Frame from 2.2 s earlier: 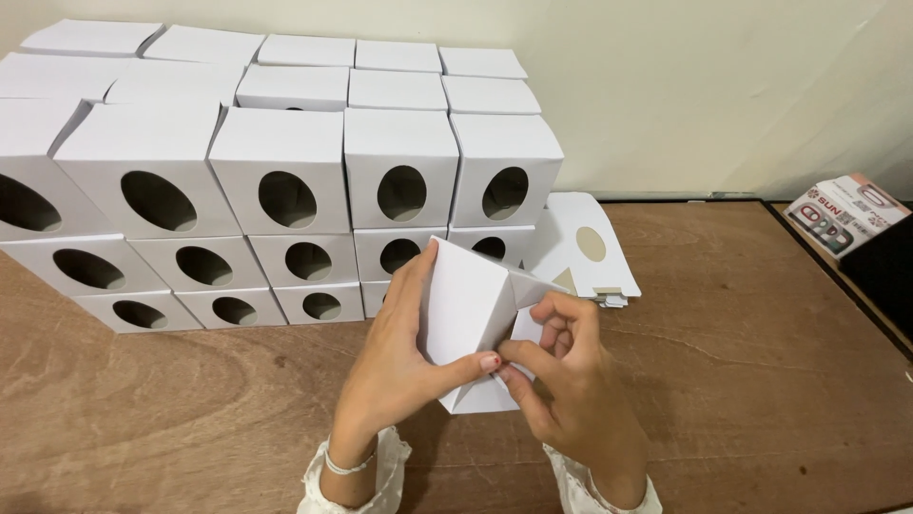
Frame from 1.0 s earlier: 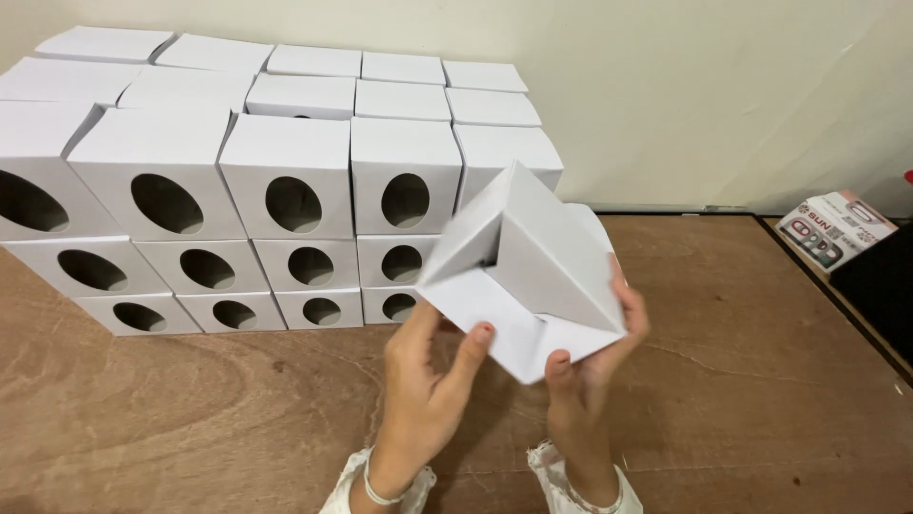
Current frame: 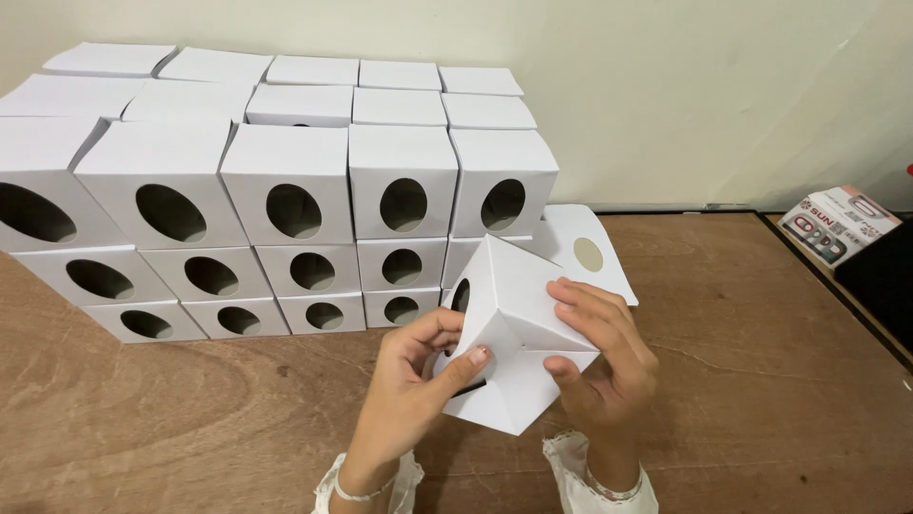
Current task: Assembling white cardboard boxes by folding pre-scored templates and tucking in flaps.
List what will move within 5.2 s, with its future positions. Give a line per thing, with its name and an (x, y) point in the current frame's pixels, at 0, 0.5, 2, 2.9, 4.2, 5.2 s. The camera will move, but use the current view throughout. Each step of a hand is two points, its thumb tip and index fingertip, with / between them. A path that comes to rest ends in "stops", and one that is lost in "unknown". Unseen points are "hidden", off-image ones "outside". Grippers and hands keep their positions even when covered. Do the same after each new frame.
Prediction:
white cardboard box with oval window: (511, 331) (521, 339) (52, 377) (103, 369) stops
white cardboard box template with oval window: (582, 248) (582, 248) (582, 248) (582, 248) (584, 343) (579, 316)
left hand: (488, 350)/(494, 338) (499, 375)/(505, 337) (99, 387)/(44, 378) (424, 356)/(411, 339) (560, 367)/(522, 389) (506, 455)/(517, 359)
right hand: (551, 359)/(558, 311) (579, 365)/(582, 320) (150, 396)/(151, 317) (431, 351)/(433, 347) (616, 491)/(604, 407) (534, 395)/(558, 325)

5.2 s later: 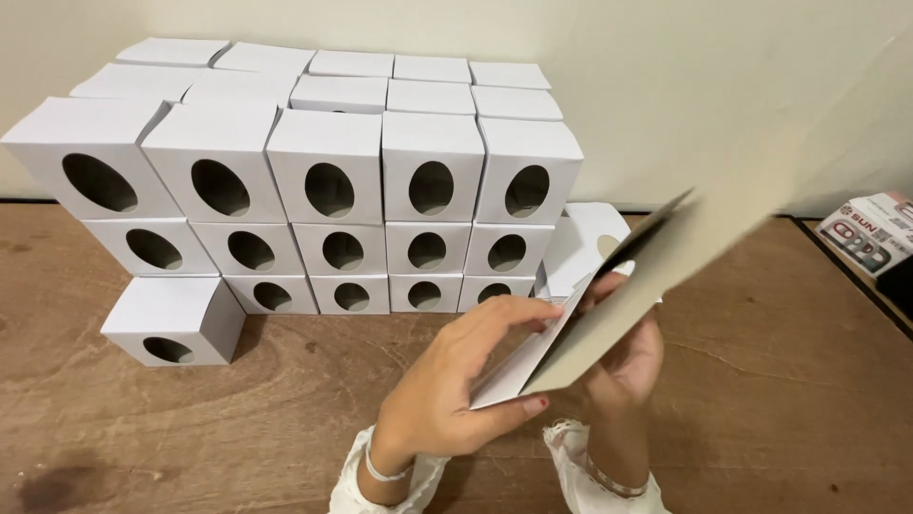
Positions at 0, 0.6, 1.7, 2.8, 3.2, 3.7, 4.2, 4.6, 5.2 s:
white cardboard box template with oval window: (613, 293) (553, 300) (554, 281) (578, 314) (600, 332) (547, 323) (545, 273) (514, 292) (526, 303)
left hand: (547, 396)/(558, 314) (494, 402)/(524, 297) (458, 302)/(453, 277) (429, 350)/(478, 331) (532, 425)/(511, 276) (560, 404)/(530, 274) (530, 349)/(512, 273) (524, 336)/(499, 264) (523, 355)/(500, 252)
right hand: (572, 352)/(595, 294) (519, 388)/(541, 312) (580, 297)/(601, 278) (703, 313)/(681, 363) (690, 309)/(684, 325) (575, 352)/(612, 266) (533, 351)/(561, 313) (518, 344)/(519, 321) (525, 335)/(526, 358)

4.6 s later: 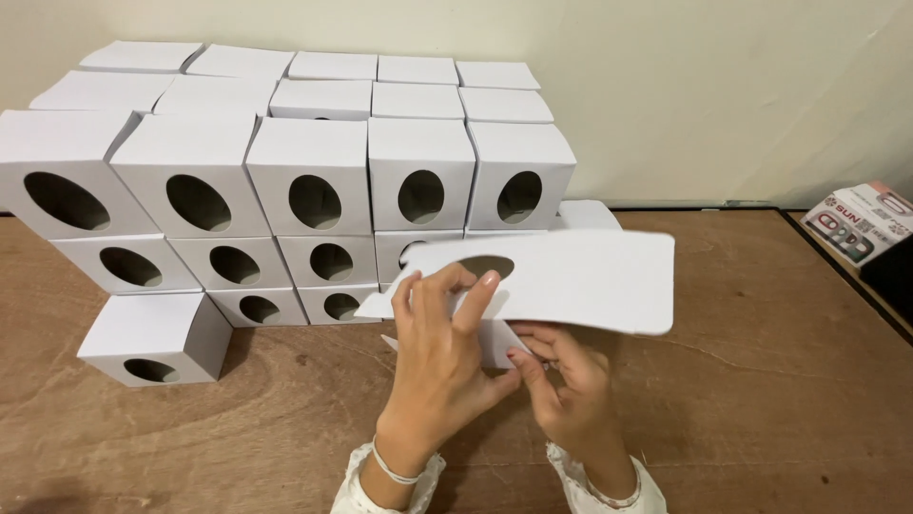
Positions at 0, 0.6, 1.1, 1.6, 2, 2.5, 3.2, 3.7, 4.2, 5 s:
white cardboard box template with oval window: (506, 297) (519, 308) (501, 332) (501, 279) (537, 287) (577, 374) (516, 290) (506, 286) (482, 314) (498, 369)
left hand: (519, 346)/(493, 277) (518, 366)/(493, 262) (517, 389)/(531, 280) (492, 355)/(484, 286) (530, 341)/(515, 313) (584, 496)/(509, 299) (461, 340)/(491, 276) (489, 339)/(506, 288) (483, 327)/(453, 331) (513, 358)/(496, 357)
right hand: (513, 355)/(513, 330) (521, 348)/(522, 371) (521, 327)/(517, 317) (526, 377)/(544, 336) (604, 309)/(655, 280) (695, 341)/(753, 323) (568, 329)/(586, 309) (537, 328)/(537, 317) (514, 371)/(509, 362) (541, 365)/(553, 383)

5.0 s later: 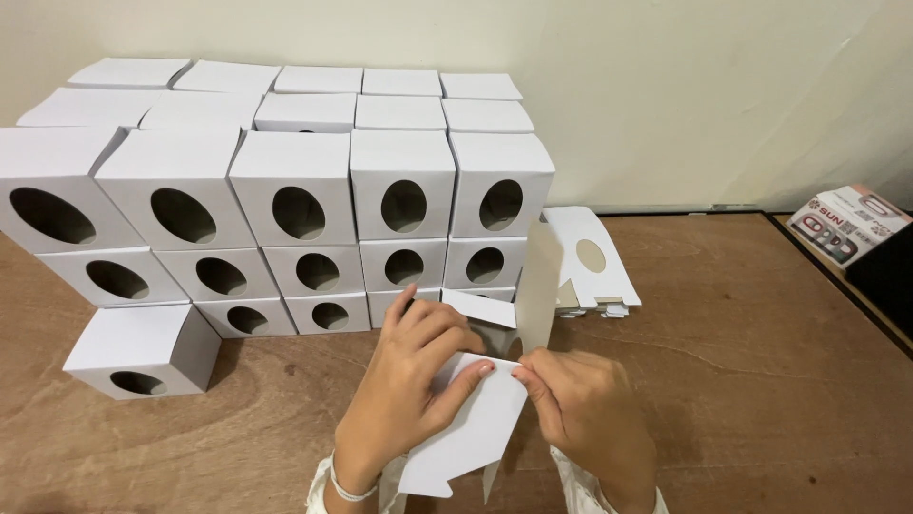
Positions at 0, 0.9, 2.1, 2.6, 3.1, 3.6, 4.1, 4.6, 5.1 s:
white cardboard box template with oval window: (478, 374) (505, 427) (497, 413) (508, 423) (523, 367) (531, 346) (544, 335) (570, 351) (523, 343)
left hand: (491, 363)/(475, 362) (490, 478)/(490, 473) (498, 373)/(493, 354) (478, 360)/(507, 323) (500, 397)/(480, 291) (486, 395)/(513, 324) (549, 494)/(529, 343) (538, 433)/(514, 376) (476, 341)/(480, 327)
right hand: (521, 369)/(534, 387) (556, 383)/(551, 326) (531, 377)/(523, 361) (549, 358)/(545, 352) (611, 447)/(612, 414) (585, 354)/(581, 340) (576, 357)/(653, 321) (662, 406)/(644, 336) (602, 334)/(599, 338)

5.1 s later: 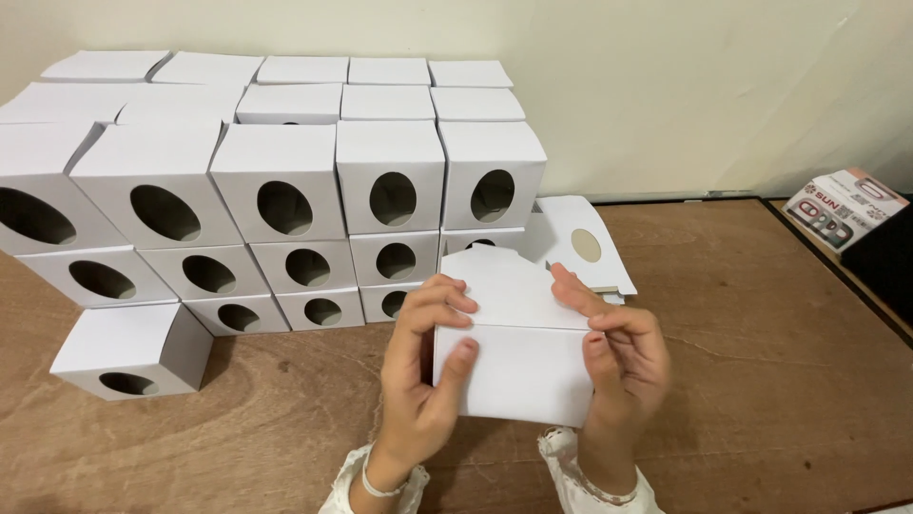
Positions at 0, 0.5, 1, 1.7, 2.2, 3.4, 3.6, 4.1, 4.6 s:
white cardboard box template with oval window: (514, 340) (505, 365) (513, 385) (506, 381) (523, 403) (510, 407) stops
left hand: (465, 339)/(468, 325) (507, 418)/(488, 357) (513, 388)/(483, 361) (509, 390)/(504, 388) (494, 398)/(499, 384) (487, 358)/(480, 362) stops
right hand: (595, 329)/(592, 332) (543, 372)/(525, 307) (550, 385)/(543, 354) (539, 385)/(526, 379) (607, 365)/(586, 367) (572, 349)/(561, 351) (572, 349)/(559, 350) (569, 349)/(559, 350) (536, 370)/(515, 326)

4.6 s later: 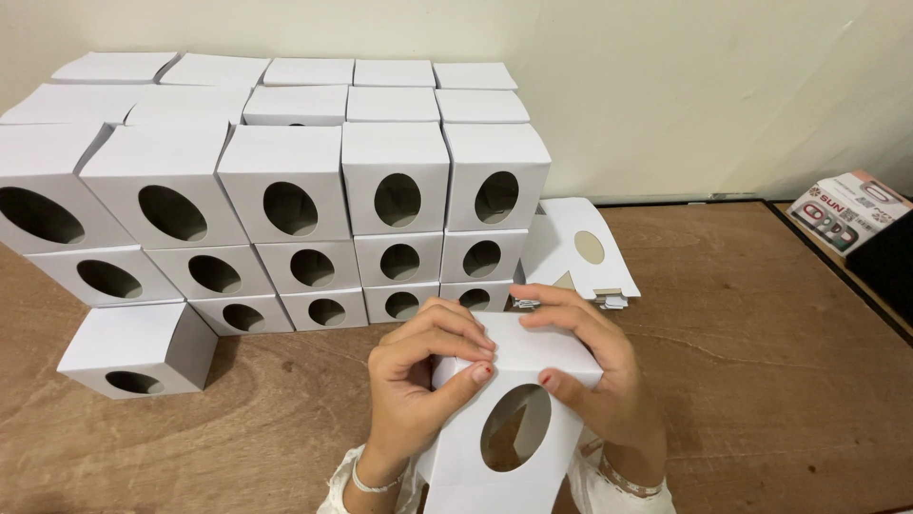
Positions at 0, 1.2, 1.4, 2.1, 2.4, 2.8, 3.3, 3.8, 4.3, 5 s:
white cardboard box template with oval window: (511, 408) (541, 364) (541, 364) (546, 381) (493, 355) (522, 322) (533, 317) (536, 303) (528, 309) (491, 356)
left hand: (496, 361)/(488, 363) (491, 405)/(487, 303) (495, 395)/(482, 312) (480, 380)/(424, 380) (427, 335)/(402, 358) (483, 378)/(442, 313) (499, 398)/(455, 280) (439, 350)/(455, 292) (454, 340)/(446, 336) (418, 314)/(416, 363)
right hand: (540, 369)/(519, 326) (595, 277)/(570, 271) (612, 289)/(560, 276) (595, 278)/(563, 294) (554, 339)/(554, 311) (584, 342)/(592, 240) (578, 320)/(588, 243) (576, 321)/(597, 254) (549, 315)/(582, 320) (531, 331)/(576, 372)

